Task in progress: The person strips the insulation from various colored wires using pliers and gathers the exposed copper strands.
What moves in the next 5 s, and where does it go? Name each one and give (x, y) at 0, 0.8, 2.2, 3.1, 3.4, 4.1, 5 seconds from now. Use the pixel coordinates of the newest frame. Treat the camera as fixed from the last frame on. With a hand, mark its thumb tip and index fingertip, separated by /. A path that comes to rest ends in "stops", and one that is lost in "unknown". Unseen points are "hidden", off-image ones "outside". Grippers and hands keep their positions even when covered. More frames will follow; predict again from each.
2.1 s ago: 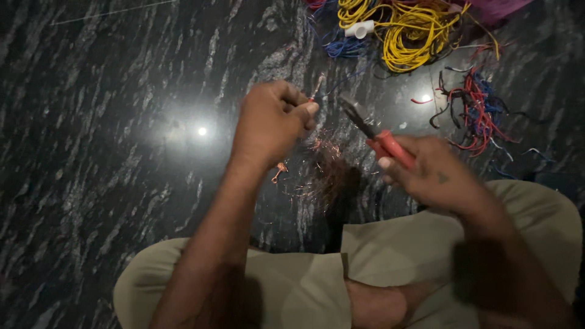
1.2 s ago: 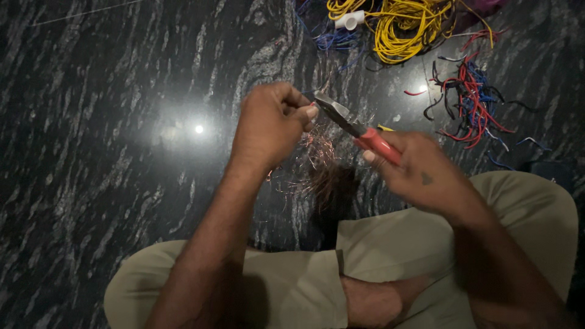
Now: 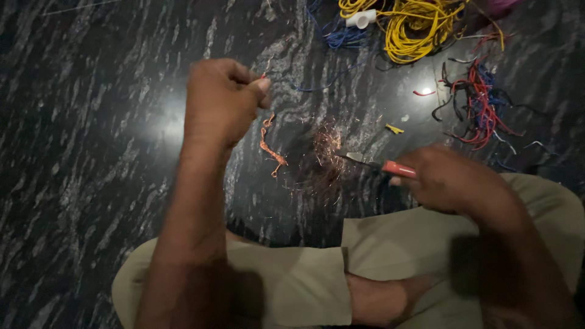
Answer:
red-handled pliers: (384, 166) (404, 158) (377, 142) (380, 173) (383, 176) (481, 100) (554, 73)
short red wire piece: (264, 76) (285, 86) (333, 110) (236, 73) (231, 68) hidden hidden
left hand: (265, 82)/(263, 84) (287, 90)/(282, 92) (335, 116)/(324, 116) (237, 80)/(233, 80) (232, 73)/(227, 72) (311, 104)/(303, 105) (305, 48)/(326, 62)
right hand: (393, 185)/(405, 178) (442, 176)/(408, 145) (384, 163)/(379, 155) (405, 185)/(405, 180) (415, 187)/(385, 166) (471, 103)/(448, 95) (539, 66)/(535, 62)

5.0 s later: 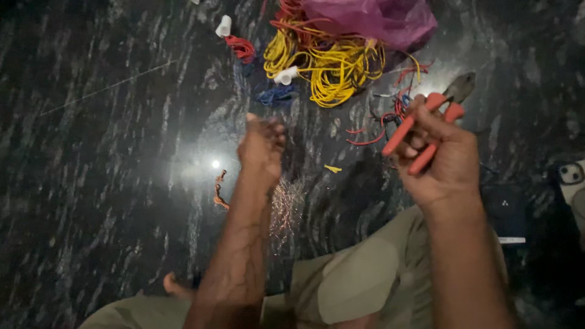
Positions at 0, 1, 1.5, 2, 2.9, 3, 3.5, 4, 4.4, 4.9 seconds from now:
red-handled pliers: (439, 111) (401, 111) (402, 104) (399, 106) (393, 103) (393, 103) (391, 109) (391, 110) (386, 108) (377, 114)
blue wire bundle: (276, 94) (238, 79) (201, 123) stops
small yellow wire coil: (279, 53) (279, 53) (262, 31) (203, 65) hidden hidden hidden hidden (190, 75) (190, 75)
pink plastic bag: (375, 20) (375, 20) (375, 20) (375, 20) outside outside outside outside outside outside
left hand: (250, 112)/(273, 118) (227, 63)/(212, 29) (270, 40)/(254, 32) (191, 22)/(181, 30) outside (314, 12)/outside (309, 14)/(306, 5) (307, 11)/(304, 10) outside (258, 82)/(253, 71)
right hand: (425, 107)/(421, 104) (394, 117)/(389, 110) (393, 120)/(388, 112) (390, 117)/(385, 110) (379, 119)/(368, 122) (378, 120)/(368, 123) (375, 126)/(365, 130) (377, 125)/(370, 123) (375, 124)/(368, 125) (371, 129)/(362, 133)

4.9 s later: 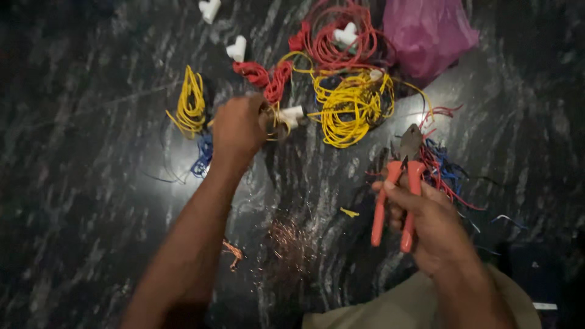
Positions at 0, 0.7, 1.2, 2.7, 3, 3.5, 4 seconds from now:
red-handled pliers: (403, 175) (337, 188) (326, 190) (318, 204) stops
length of yellow wire: (272, 123) (269, 209) (276, 211) (295, 157) (298, 148) (370, 146) (302, 128)
left hand: (268, 118)/(263, 105) (252, 212)/(261, 204) (252, 202)/(261, 196) (253, 185)/(211, 147) (248, 205)/(262, 184) (221, 207)/(221, 210) (172, 172)/(185, 181)
right hand: (392, 184)/(380, 185) (348, 202)/(349, 177) (317, 197)/(326, 171) (358, 171)/(356, 166) (395, 159)/(393, 156) (557, 97)/(544, 100) (496, 102)/(491, 106)

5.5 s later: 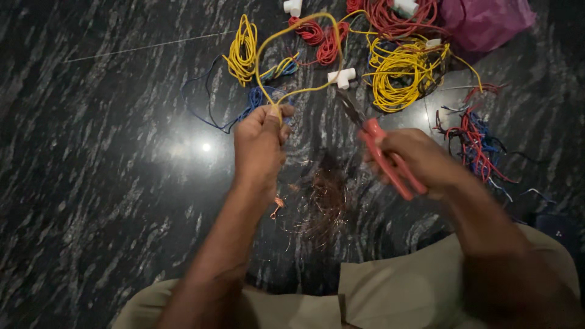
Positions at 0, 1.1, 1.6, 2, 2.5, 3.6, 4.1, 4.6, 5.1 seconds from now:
red-handled pliers: (372, 135) (346, 131) (353, 128) (370, 125) (388, 112) (378, 113) (363, 125) (413, 122) (384, 125)
length of yellow wire: (288, 32) (288, 84) (296, 90) (309, 103) (246, 95) (227, 76) (258, 115) (275, 137) (269, 126)
short yellow wire piece: hidden hidden hidden hidden (296, 103) (287, 117) stops
left hand: (276, 111)/(292, 116) (273, 118)/(277, 119) (276, 120)/(281, 122) (280, 120)/(288, 124) (258, 111)/(271, 118) (238, 112)/(223, 90) (287, 114)/(279, 108) (321, 130)/(317, 124) (297, 128)/(291, 124)
right hand: (381, 144)/(372, 152) (355, 164)/(338, 141) (358, 160)/(342, 148) (367, 137)/(355, 143) (382, 122)/(366, 129) (378, 130)/(366, 129) (340, 167)/(343, 147) (368, 142)/(372, 131) (338, 162)/(355, 130)

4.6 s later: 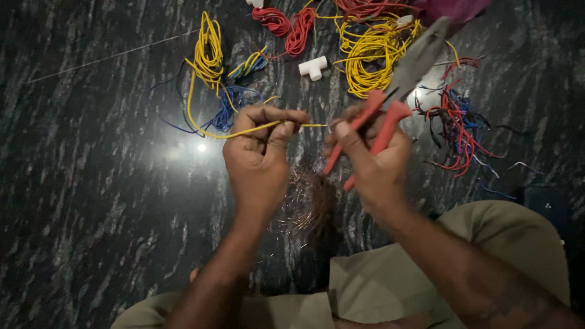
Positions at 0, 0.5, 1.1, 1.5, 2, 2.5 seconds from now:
red-handled pliers: (388, 102) (359, 108) (409, 87) (421, 84) (394, 97) (399, 89)
length of yellow wire: (239, 133) (235, 122) (270, 125) (276, 126) (287, 129) (309, 127)
left hand: (287, 121)/(282, 115) (265, 121)/(258, 118) (299, 131)/(292, 129) (301, 128)/(293, 125) (337, 176)/(330, 191) (306, 137)/(311, 143)
right hand: (339, 129)/(345, 116) (311, 153)/(328, 117) (362, 103)/(373, 90) (376, 94)/(388, 81) (357, 108)/(366, 99) (367, 104)/(370, 92)

